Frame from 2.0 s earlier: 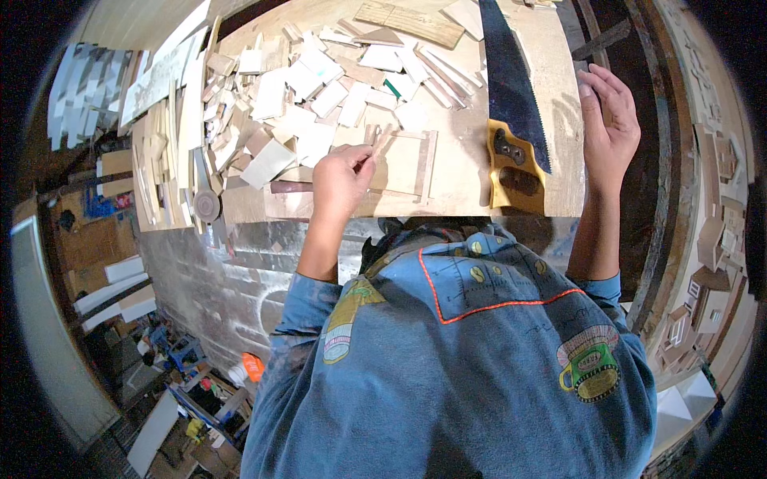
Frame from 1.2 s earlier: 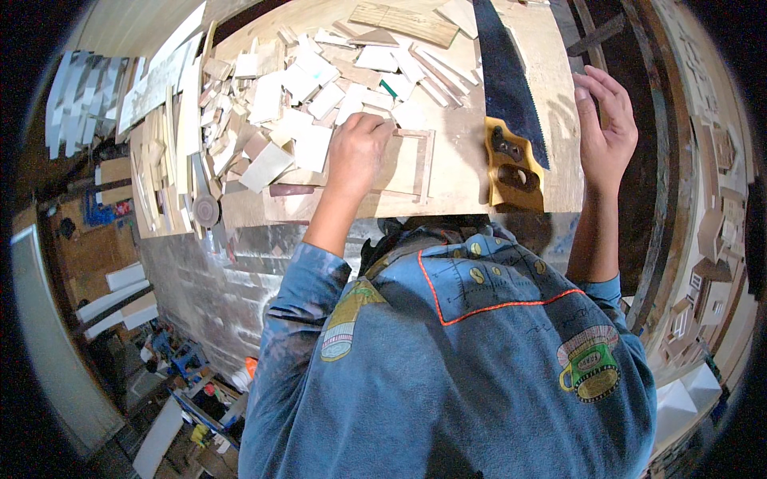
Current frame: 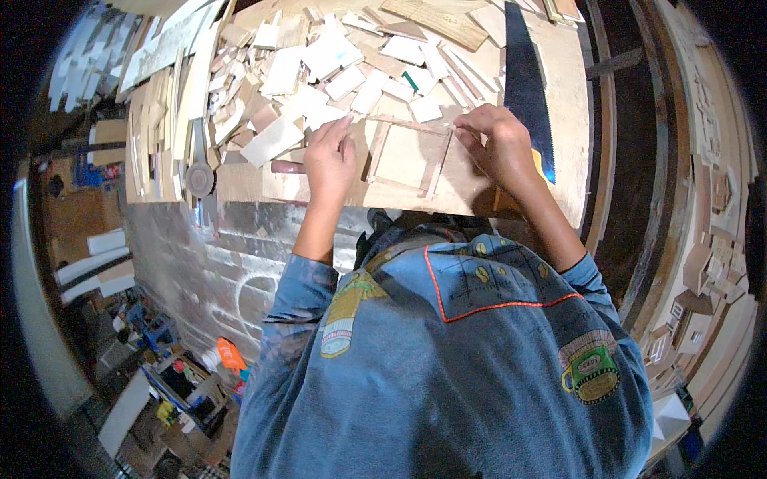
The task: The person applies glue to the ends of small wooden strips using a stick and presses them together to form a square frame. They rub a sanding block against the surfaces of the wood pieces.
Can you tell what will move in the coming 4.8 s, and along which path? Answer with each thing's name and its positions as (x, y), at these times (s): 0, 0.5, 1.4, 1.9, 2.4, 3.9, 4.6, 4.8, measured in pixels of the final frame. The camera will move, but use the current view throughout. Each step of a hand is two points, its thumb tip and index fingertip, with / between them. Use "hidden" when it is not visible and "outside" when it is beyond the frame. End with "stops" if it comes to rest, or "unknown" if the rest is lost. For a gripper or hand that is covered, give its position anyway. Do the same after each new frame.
left hand: (347, 139)/(349, 119) (372, 120)/(372, 107) (371, 120)/(373, 107) (371, 122)/(375, 107) (371, 125)/(375, 109) (394, 123)/(402, 116) stops

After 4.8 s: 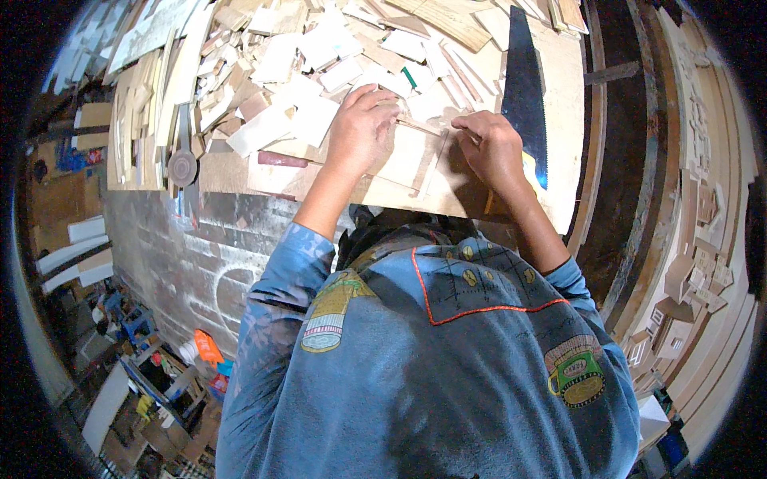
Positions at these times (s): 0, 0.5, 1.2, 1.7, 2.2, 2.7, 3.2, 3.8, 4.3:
short thin wooden strip: (412, 123) (368, 92) (367, 107) (366, 116) (376, 123) (382, 114) (389, 129) (404, 118) (385, 130)
left hand: (386, 121)/(394, 111) (350, 113)/(349, 101) (354, 133)/(352, 122) (357, 142)/(354, 135) (374, 148)/(366, 141) (388, 138)/(380, 133) (378, 139)/(379, 125) (326, 146)/(324, 134) (353, 145)/(359, 136)
right hand: (466, 133)/(460, 124) (470, 132)/(464, 122) (467, 132)/(460, 122) (469, 133)/(462, 123) (462, 137)/(456, 127) (389, 130)/(399, 123) (396, 113)/(401, 110) (408, 108)/(416, 109) (387, 115)/(384, 118)

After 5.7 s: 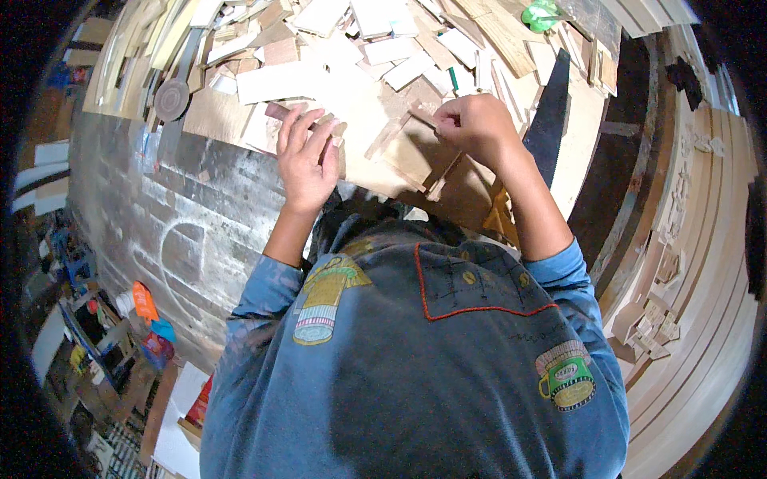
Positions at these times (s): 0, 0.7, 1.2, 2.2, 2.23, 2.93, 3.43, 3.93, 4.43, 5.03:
short thin wooden strip: (425, 117) (398, 130) (390, 124) (467, 118) (471, 116) (512, 142) (486, 133) (473, 132) (471, 132) (458, 116)
left hand: (329, 142)/(335, 122) (325, 151)/(331, 136) (332, 155)/(339, 141) (346, 158)/(353, 144) (349, 160)/(356, 146) (437, 181)/(438, 172) (401, 158)/(408, 147) (380, 152)/(383, 136) (375, 153)/(383, 134) (362, 147)/(372, 128)
right hand: (445, 124)/(447, 120) (418, 130)/(405, 124) (415, 124)/(408, 119) (472, 121)/(476, 110) (478, 122)/(482, 112) (514, 144)/(518, 136) (496, 147)/(497, 141) (476, 147)/(481, 142) (474, 144)/(478, 140) (465, 124)/(471, 119)

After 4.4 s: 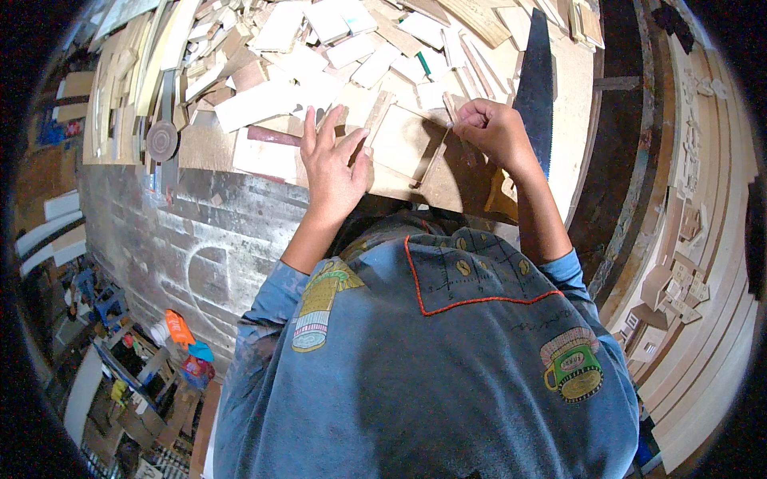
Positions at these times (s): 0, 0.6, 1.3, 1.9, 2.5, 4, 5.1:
short thin wooden strip: (454, 115) (434, 101) (410, 105) (417, 111) stops
left hand: (360, 154)/(364, 134) (346, 151)/(351, 131) (319, 162)/(320, 145) (318, 163)/(320, 146) (318, 163)/(319, 146) (289, 146)/(285, 127) (334, 123)/(340, 101)
right hand: (460, 127)/(465, 121) (445, 108)/(450, 101) (424, 105)/(423, 100) (430, 97)/(434, 90) (452, 107)/(456, 103) outside (500, 78)/(504, 76)

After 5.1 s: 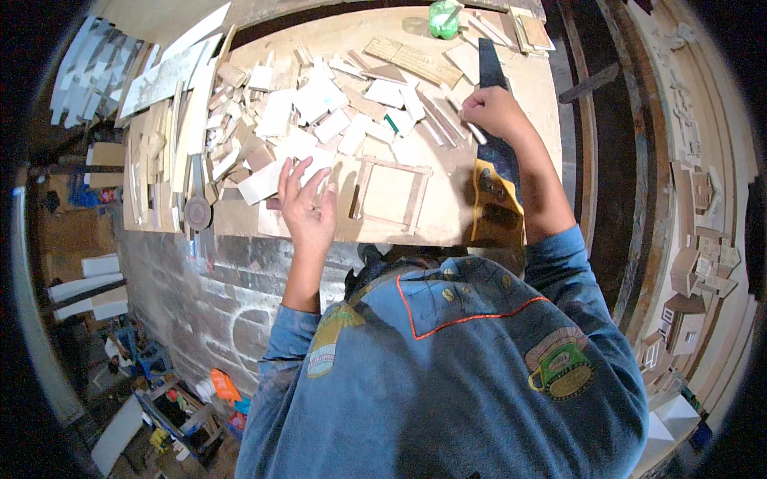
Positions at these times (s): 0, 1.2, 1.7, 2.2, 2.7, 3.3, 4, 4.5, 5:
thin pale wooden strip: (443, 116) (440, 117) (442, 122) (480, 111) (431, 147) (374, 170) (334, 220) (325, 237) (272, 247)
left hand: (328, 189)/(328, 171) (329, 159)/(330, 148) (341, 170)/(344, 160) (413, 144)/(418, 135) (397, 120)/(408, 122) (363, 155)/(368, 155) (320, 211)/(332, 197) (309, 225)/(325, 212) (265, 248)/(281, 238)
right hand: (460, 117)/(467, 113) (454, 148)/(460, 139) (457, 141)/(465, 136) (509, 127)/(509, 119) (469, 161)/(455, 161) (416, 195)/(407, 192) (372, 252)/(377, 243) (360, 269)/(356, 262) (318, 242)/(317, 224)

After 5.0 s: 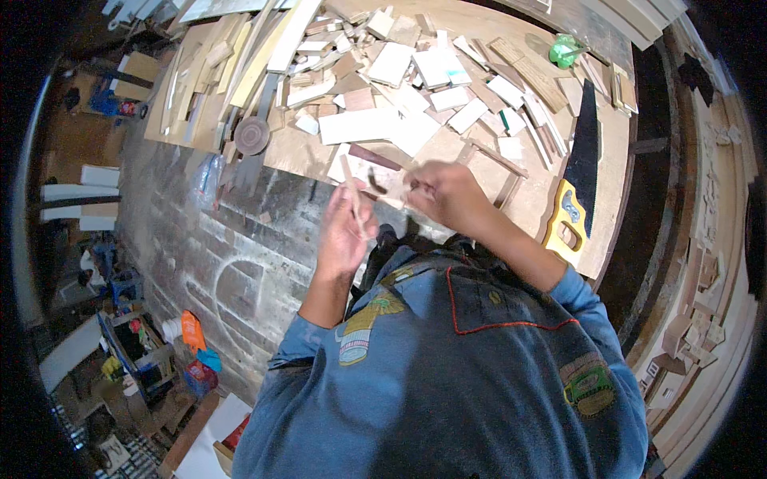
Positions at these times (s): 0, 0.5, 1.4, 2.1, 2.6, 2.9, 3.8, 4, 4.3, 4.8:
thin pale wooden strip: (354, 195) (322, 200) (282, 185) (286, 185) (355, 244) (418, 289) (481, 335) (445, 348) (386, 325) (342, 275)
sanding block with maroon sandpaper: (374, 171) (358, 164) (259, 146) (320, 198) (402, 245) (463, 290) (537, 334) (532, 341) (437, 363) (374, 345)
left hand: (347, 193)/(366, 189) (318, 202)/(335, 188) (290, 185)/(316, 149) (268, 195)/(300, 183) (359, 243)/(362, 253) (407, 287)/(427, 295) (464, 342)/(483, 319) (427, 351)/(454, 331) (372, 334)/(408, 316) (337, 280)/(353, 278)
right hand: (407, 205)/(410, 187) (371, 191)/(373, 151) (303, 185)/(288, 116) (322, 238)/(340, 174) (426, 242)/(389, 224) (483, 288)/(454, 270) (512, 343)/(557, 316) (505, 349)/(542, 306) (415, 377)/(466, 327) (357, 355)/(397, 327)

